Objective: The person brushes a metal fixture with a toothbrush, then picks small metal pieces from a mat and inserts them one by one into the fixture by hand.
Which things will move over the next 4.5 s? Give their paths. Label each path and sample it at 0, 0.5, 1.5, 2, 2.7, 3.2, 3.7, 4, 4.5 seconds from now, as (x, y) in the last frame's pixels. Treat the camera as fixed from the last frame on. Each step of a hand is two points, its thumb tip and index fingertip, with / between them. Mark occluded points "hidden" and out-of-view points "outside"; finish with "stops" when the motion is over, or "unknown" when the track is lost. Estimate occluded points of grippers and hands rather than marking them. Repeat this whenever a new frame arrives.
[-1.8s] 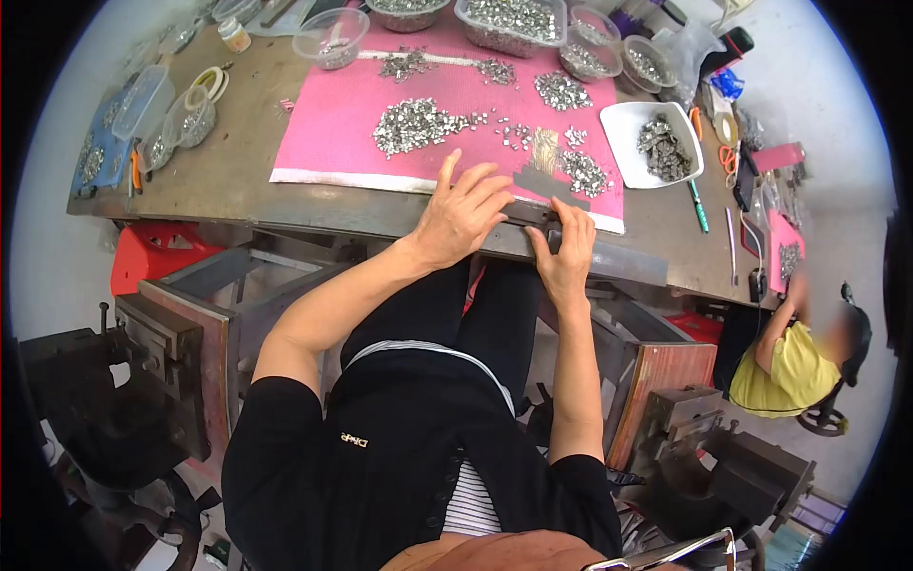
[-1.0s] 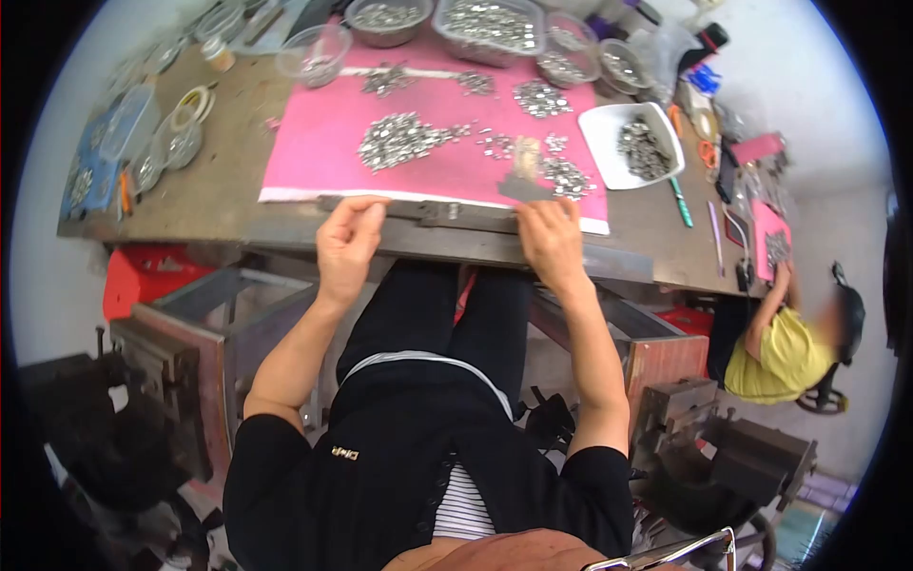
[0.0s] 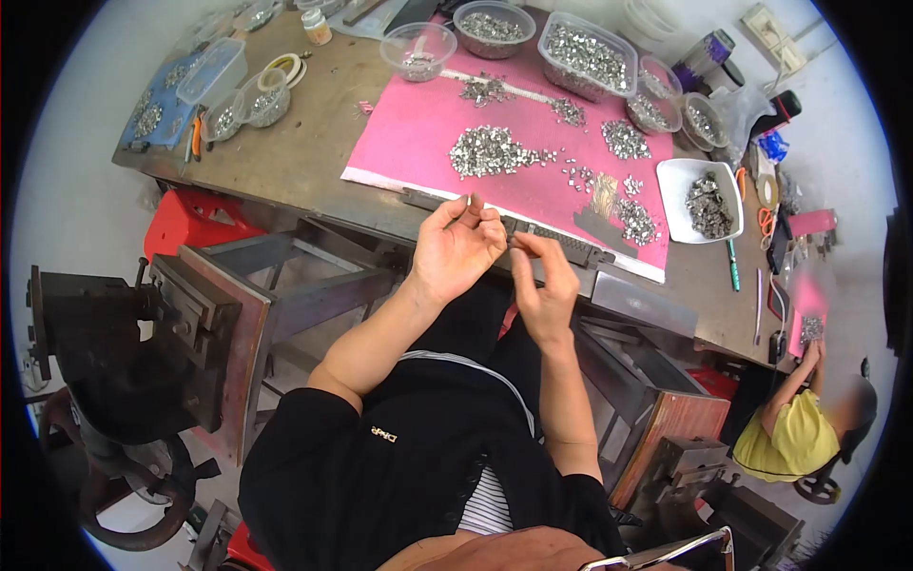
hinged dark metal fixture: (531, 233) (531, 233) (531, 233) (531, 233) (525, 235) (569, 241) (535, 252) (532, 253) (540, 250)
left hand: (460, 199)/(474, 199) (452, 197)/(473, 199) (446, 199)/(466, 202) (444, 200)/(465, 203) (417, 237)/(432, 238) (461, 236)/(471, 212) (466, 237)/(483, 208) (473, 241)/(492, 209) (476, 249)/(496, 204)
right hand: (517, 252)/(521, 236) (500, 246)/(512, 228) (487, 248)/(493, 234) (485, 253)/(488, 239) (479, 226)/(472, 197) (562, 244)/(579, 220) (519, 267)/(532, 252) (511, 272)/(523, 257) (515, 267)/(529, 249)

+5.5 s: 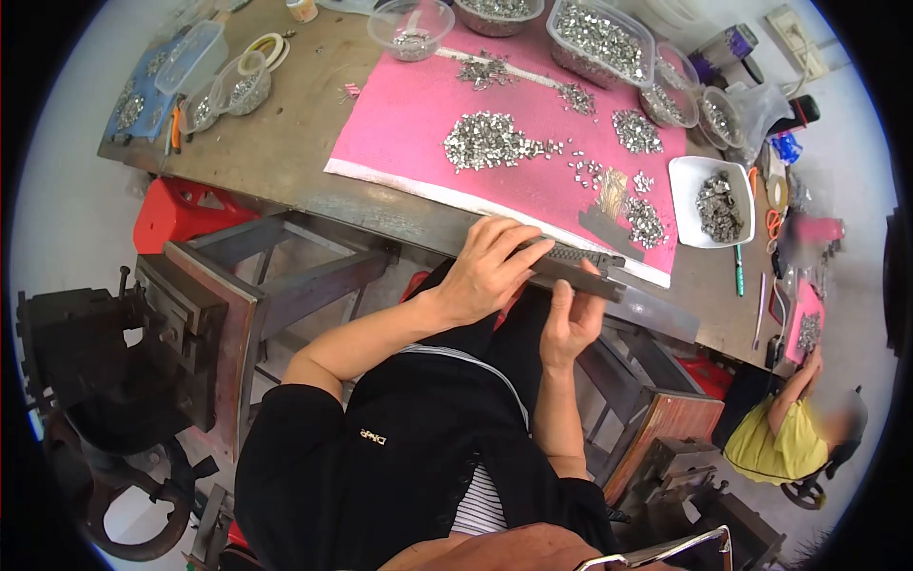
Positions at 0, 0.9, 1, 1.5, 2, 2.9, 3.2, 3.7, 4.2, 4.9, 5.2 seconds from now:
hinged dark metal fixture: (568, 268) (584, 265) (581, 263) (579, 270) (547, 357) (518, 387) (510, 377) stops
teal and white toothbrush: (739, 270) (743, 267) (737, 262) (751, 263) (623, 295) (384, 274) (560, 273) (506, 252) (511, 254) (431, 264) (547, 241)
left hand: (527, 274)/(550, 242) (560, 273)/(574, 253) (554, 273)/(569, 254) (563, 283)/(583, 253) (531, 370)/(546, 356) (502, 389)/(507, 375) (494, 384)/(509, 372) stops
right hand: (560, 283)/(585, 259) (735, 294)/(744, 288) (742, 277)/(750, 271) (744, 282)/(749, 281) (619, 341)/(631, 316) (405, 308)/(403, 281) (550, 308)/(560, 282) (502, 294)/(508, 263) (503, 291)/(515, 261) (452, 293)/(448, 262) (523, 278)/(533, 248)

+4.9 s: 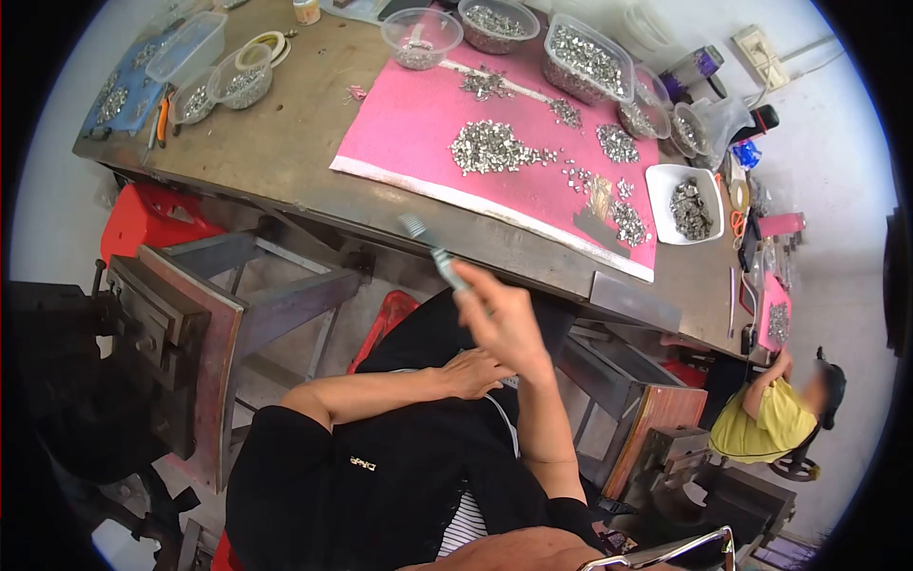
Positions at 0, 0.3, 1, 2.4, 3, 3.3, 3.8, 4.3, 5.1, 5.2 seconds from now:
teal and white toothbrush: (442, 261) (550, 239) (546, 221) (532, 242) (532, 242) (532, 242) (532, 242) (532, 242) (570, 222) (553, 225)
right hand: (467, 288)/(463, 257) (532, 272)/(540, 244) (565, 255)/(562, 229) (509, 198)/(511, 194) (518, 191)/(519, 188) (518, 184)/(517, 185) (298, 273)/(265, 256) (331, 278)/(322, 246) (574, 246)/(581, 239) (551, 251)/(558, 246)

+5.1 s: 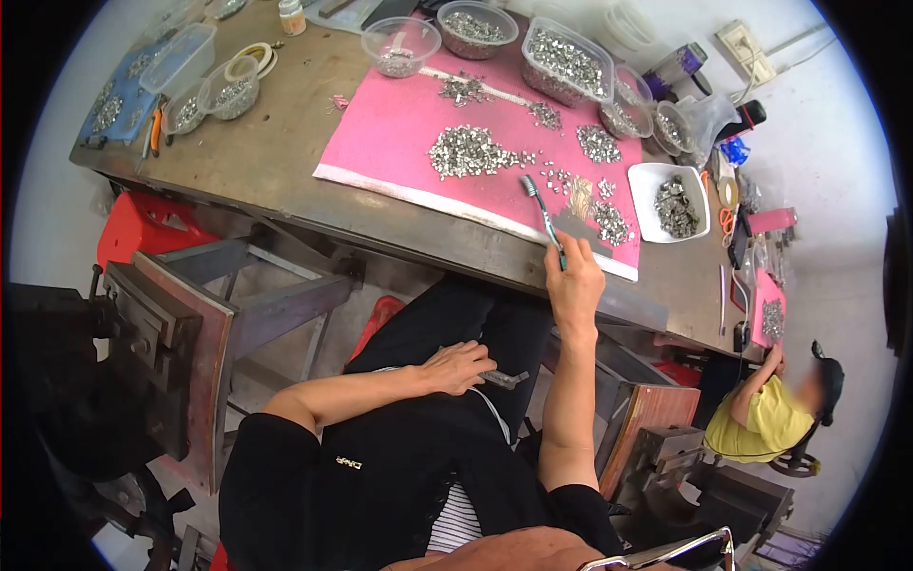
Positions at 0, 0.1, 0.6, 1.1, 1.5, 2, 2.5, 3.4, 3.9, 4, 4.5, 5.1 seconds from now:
hinged dark metal fixture: (494, 375) (493, 376) (494, 376) (493, 377) (494, 378) (494, 378) (493, 382) (495, 397) stops
teal and white toothbrush: (548, 223) (531, 226) (517, 234) (499, 242) (495, 236) (463, 262) (557, 308) (344, 318) (459, 247) (509, 243) (454, 264) (472, 246)
left hand: (479, 383)/(492, 369) (480, 383)/(493, 369) (480, 384)/(493, 369) (479, 385)/(493, 371) (481, 386)/(494, 372) (481, 387)/(492, 372) (479, 392)/(494, 376) (478, 403)/(492, 390) stops
right hand: (552, 247)/(559, 239) (529, 252)/(536, 246) (514, 262)/(521, 241) (492, 270)/(495, 249) (492, 264)/(497, 243) (473, 289)/(477, 266) (545, 331)/(561, 313) (376, 352)/(362, 329) (470, 275)/(467, 255) (515, 265)/(517, 247) (475, 283)/(464, 269) (490, 269)/(488, 255)

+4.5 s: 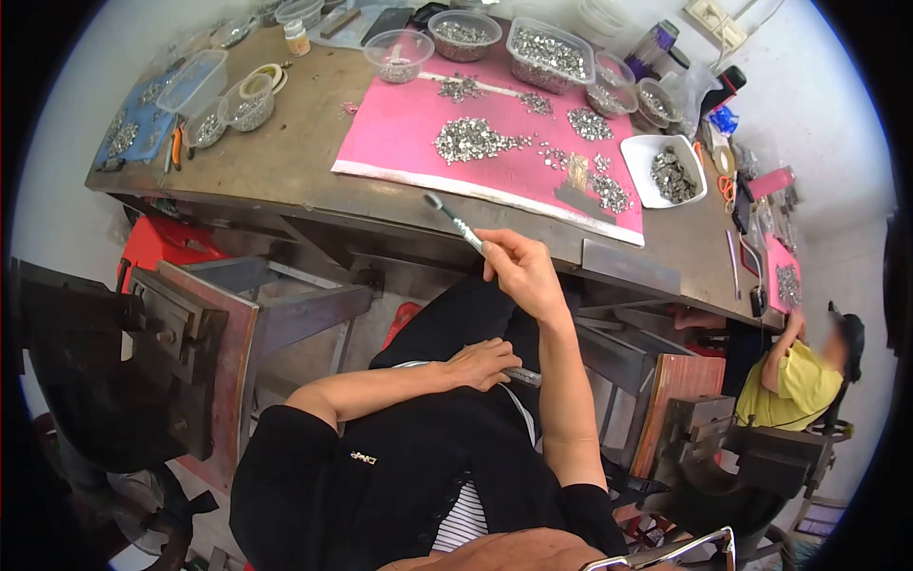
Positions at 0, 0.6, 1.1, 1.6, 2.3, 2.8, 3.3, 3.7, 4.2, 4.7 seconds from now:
hinged dark metal fixture: (514, 373) (514, 371) (516, 371) (516, 370) (523, 364) (550, 271) (553, 224) (560, 208) (525, 198) (529, 205)
teal and white toothbrush: (466, 233) (482, 218) (535, 188) (463, 236) (473, 254) (711, 259) (702, 246) stops
left hand: (506, 381)/(518, 365) (505, 379)/(517, 364) (504, 380)/(516, 364) (504, 380)/(516, 363) (511, 374)/(523, 356) (531, 285)/(547, 262) (534, 235)/(548, 213) (538, 220)/(550, 199) (448, 193)/(450, 173) (517, 222)/(527, 194)
right hand: (487, 246)/(475, 236) (500, 235)/(496, 224) (549, 211)/(545, 204) (489, 251)/(483, 236) (498, 278)/(490, 260) (701, 270)/(713, 260) (556, 246)/(568, 210) (556, 234)/(580, 203) stops

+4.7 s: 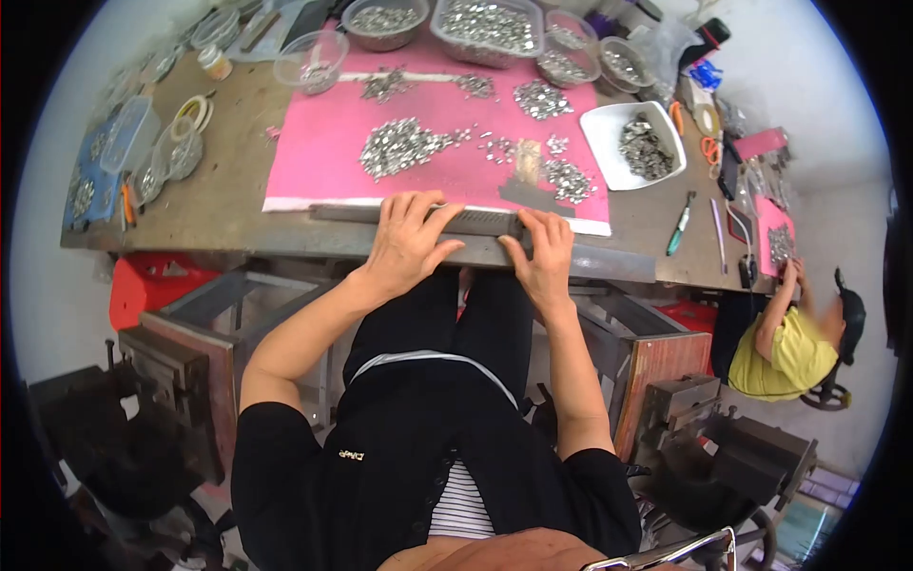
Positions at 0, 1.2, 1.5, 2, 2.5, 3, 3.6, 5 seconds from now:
left hand: (451, 243)/(457, 213) (422, 209)/(415, 164) (414, 215)/(409, 165) (433, 221)/(434, 179) (401, 193)/(400, 169) (433, 214)/(430, 195) (439, 214)/(433, 196) (440, 172)/(467, 161)
right hand: (504, 240)/(522, 211) (546, 200)/(537, 192) (544, 199)/(544, 195) (518, 223)/(523, 218) (510, 222)/(511, 218) (509, 228)/(510, 215) (522, 227)/(521, 218) (529, 222)/(529, 213)

